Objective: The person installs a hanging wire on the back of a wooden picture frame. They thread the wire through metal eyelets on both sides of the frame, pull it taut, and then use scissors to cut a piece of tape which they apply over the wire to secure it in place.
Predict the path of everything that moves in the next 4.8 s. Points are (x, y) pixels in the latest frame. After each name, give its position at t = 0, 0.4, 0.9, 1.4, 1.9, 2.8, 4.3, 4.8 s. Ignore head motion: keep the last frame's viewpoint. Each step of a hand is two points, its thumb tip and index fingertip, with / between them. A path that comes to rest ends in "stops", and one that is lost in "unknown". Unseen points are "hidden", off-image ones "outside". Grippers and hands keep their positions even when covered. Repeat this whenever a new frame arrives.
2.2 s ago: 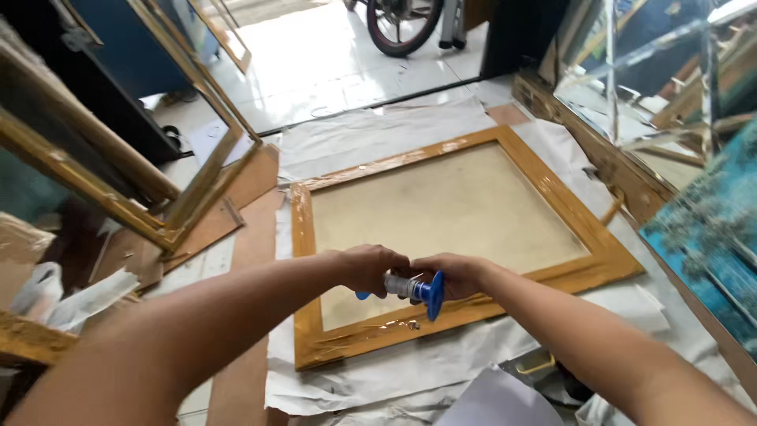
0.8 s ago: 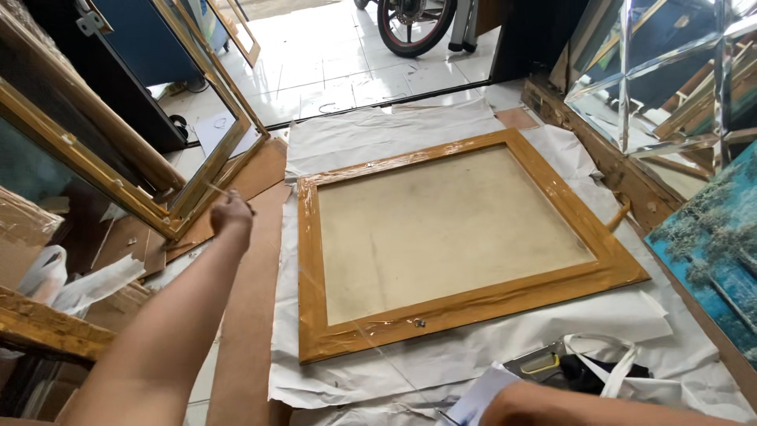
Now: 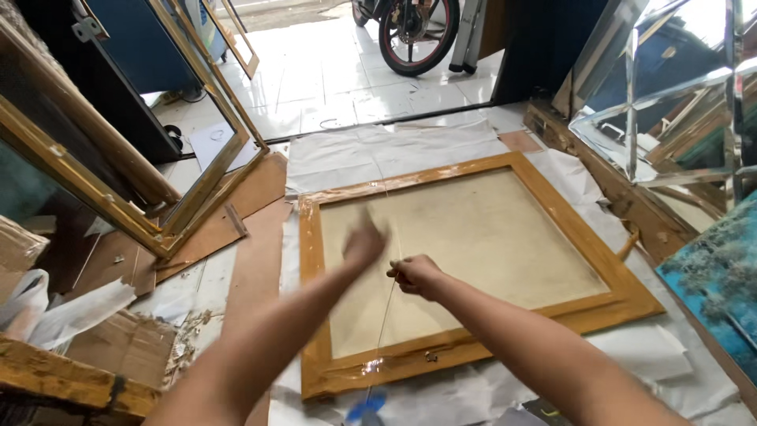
blue spool: (368, 412) (363, 425) (477, 365) (372, 349) (463, 301) outside outside outside
white hanging wire: (390, 290) (394, 257) (438, 271) (445, 275) (558, 281) (549, 304) (756, 423) outside
left hand: (377, 215)/(356, 198) (414, 315)/(403, 321) (437, 242)/(438, 247) (404, 224)/(402, 231) (557, 258)/(553, 261) (460, 215)/(455, 220) (701, 349)/(706, 347) outside
right hand: (392, 263)/(391, 273) (393, 278)/(400, 271) (451, 241)/(420, 273) (498, 341)/(497, 351) (510, 326)/(507, 325) outside outside outside

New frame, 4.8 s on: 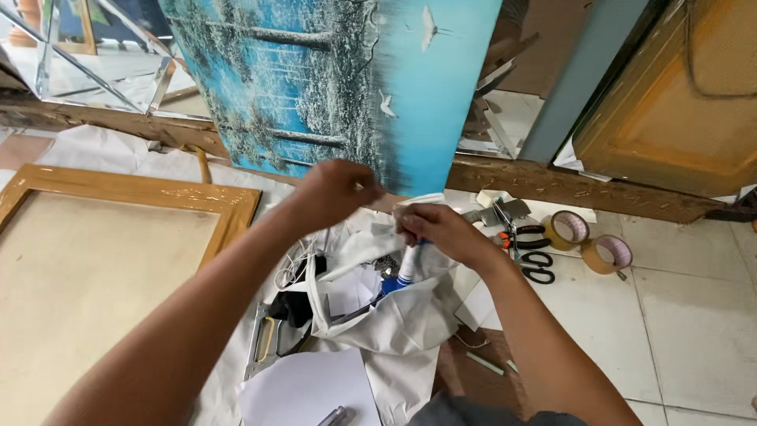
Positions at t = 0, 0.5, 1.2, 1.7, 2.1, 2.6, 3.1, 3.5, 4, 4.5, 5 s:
white hanging wire: (386, 199) (386, 227) (293, 253) (287, 256) (286, 258) (360, 247) (355, 249) (306, 265) (175, 328) (152, 425) (63, 413)
black-handled scissors: (528, 265) (528, 265) (496, 292) (399, 306) (390, 275) (380, 278) (379, 279) (362, 313) (344, 300) (317, 341) (328, 383)
left hand: (380, 195)/(370, 200) (389, 241)/(382, 240) (371, 243)/(372, 241) (363, 245)/(364, 247) (363, 245)/(361, 244) (359, 244)/(358, 244) (349, 247)/(351, 246) (299, 237)/(298, 231) (57, 355)/(59, 344) outside outside/(65, 416)
right hand: (403, 219)/(400, 234) (397, 226)/(393, 221) (498, 307)/(507, 312) (406, 300)/(392, 332) (387, 264)/(386, 298) (374, 272)/(374, 306) (371, 267)/(375, 302) (363, 323)/(378, 312) (344, 315)/(342, 313) (318, 365)/(312, 371) (23, 423)/(53, 418)

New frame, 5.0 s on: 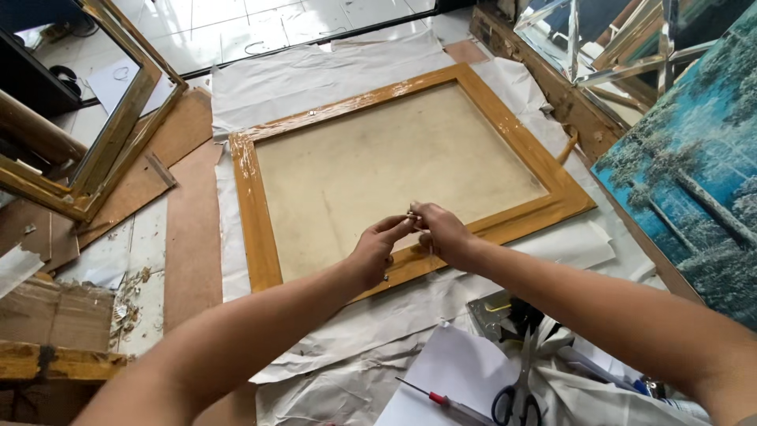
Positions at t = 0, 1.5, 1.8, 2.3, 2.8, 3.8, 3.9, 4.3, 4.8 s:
white hanging wire: (416, 220) (481, 274) (483, 274) (389, 280) (385, 270) (397, 250) (398, 253) (408, 223) (438, 241)
left hand: (412, 223)/(411, 221) (376, 286)/(369, 278) (374, 283)/(377, 279) (326, 274)/(324, 254) (360, 200)/(367, 205) (393, 204)/(395, 196) (399, 204)/(399, 199) (406, 161)/(421, 164) (381, 262)/(360, 213)
right hand: (407, 206)/(407, 216) (378, 279)/(379, 279) (382, 281)/(383, 280) (410, 288)/(422, 290) (416, 238)/(418, 248) (438, 202)/(419, 180) (422, 204)/(410, 188) (428, 155)/(426, 159) (616, 91)/(599, 99)

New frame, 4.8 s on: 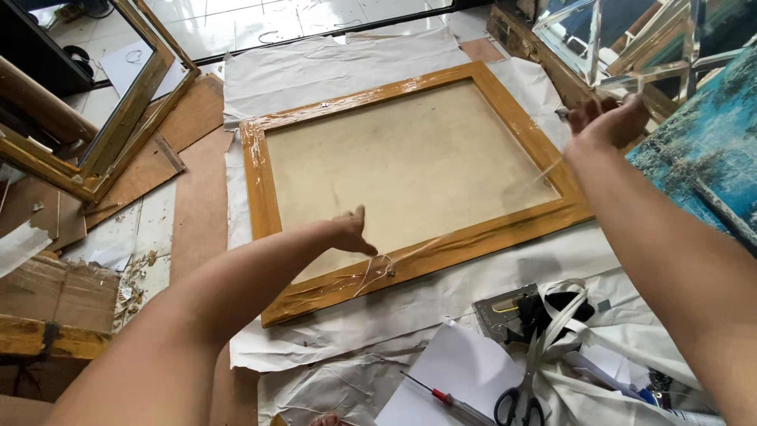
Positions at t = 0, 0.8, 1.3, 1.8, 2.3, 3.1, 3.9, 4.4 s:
wooden picture frame: (402, 180) (402, 180) (402, 180) (390, 199) (392, 221) (388, 193) (428, 184) (428, 184)
white hanging wire: (444, 237) (398, 209) (356, 266) (382, 273) (428, 300) (454, 271) (526, 197) (442, 215)
left hand: (385, 255)/(366, 205) (325, 238)/(316, 234) (276, 236)/(232, 236) (285, 292)/(261, 296) (351, 335)/(352, 349) (325, 320)/(332, 280) (454, 290)/(447, 265) (308, 256)/(312, 250)
right hand: (636, 91)/(618, 98) (507, 225)/(512, 233) (486, 236)/(499, 244) (510, 218)/(517, 235) (498, 248)/(498, 261) (514, 215)/(516, 221) (399, 190)/(399, 192) (346, 248)/(347, 247)

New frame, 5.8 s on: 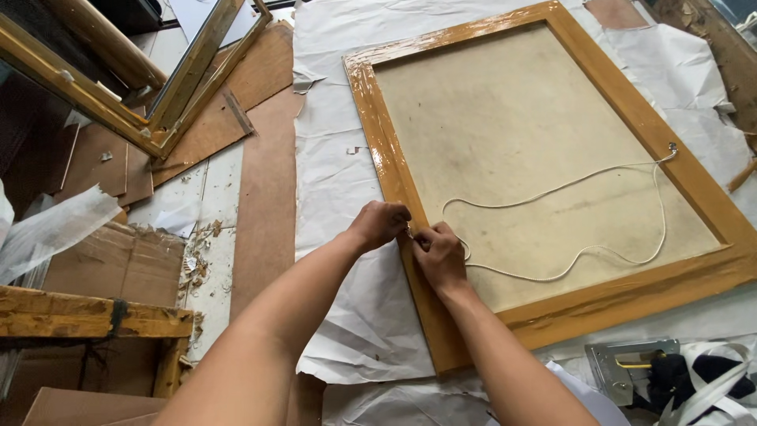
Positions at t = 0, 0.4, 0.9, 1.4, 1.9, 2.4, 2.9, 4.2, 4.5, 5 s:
white hanging wire: (556, 225) (555, 227) (568, 215) (606, 290) (590, 291) (581, 284) (578, 277) stops
left hand: (402, 225)/(407, 219) (400, 226)/(412, 221) (378, 225)/(385, 212) (391, 219)/(396, 217) (410, 225)/(407, 229) (418, 217)/(418, 214) (416, 228)/(414, 223) (402, 227)/(408, 224) stops
right hand: (414, 243)/(416, 241) (412, 235)/(414, 234) (449, 253)/(454, 250) (623, 297)/(618, 291) (635, 291)/(642, 274) (421, 224)/(421, 209) (424, 224)/(427, 224) (416, 232)/(416, 229) (413, 231)/(417, 225) (418, 226)/(420, 215)

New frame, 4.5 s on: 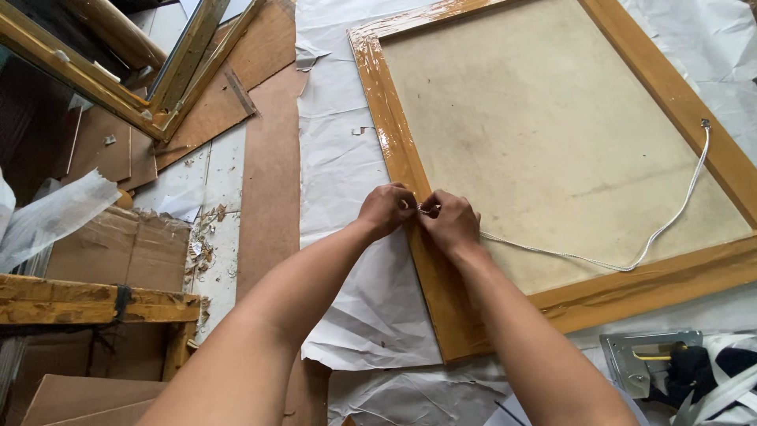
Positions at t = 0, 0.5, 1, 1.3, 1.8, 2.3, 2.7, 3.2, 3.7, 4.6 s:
white hanging wire: (594, 262) (593, 261) (594, 262) (594, 256) (595, 255) (598, 255) (598, 255) (598, 247) (608, 234) (590, 274)
left hand: (412, 212)/(415, 209) (412, 212)/(414, 208) (410, 210)/(413, 206) (413, 204)/(417, 200) (429, 205)/(432, 203) (426, 208)/(428, 211) (427, 203)/(427, 206) (427, 203)/(425, 199) (435, 210)/(437, 210) (430, 210)/(429, 207)
right hand: (419, 215)/(423, 208) (425, 210)/(426, 199) (422, 208)/(421, 197) (420, 217)/(419, 205) (428, 217)/(432, 210) (431, 207)/(438, 205) (430, 204)/(433, 206) (437, 205)/(440, 208) (483, 232)/(486, 225) (601, 303)/(605, 279)

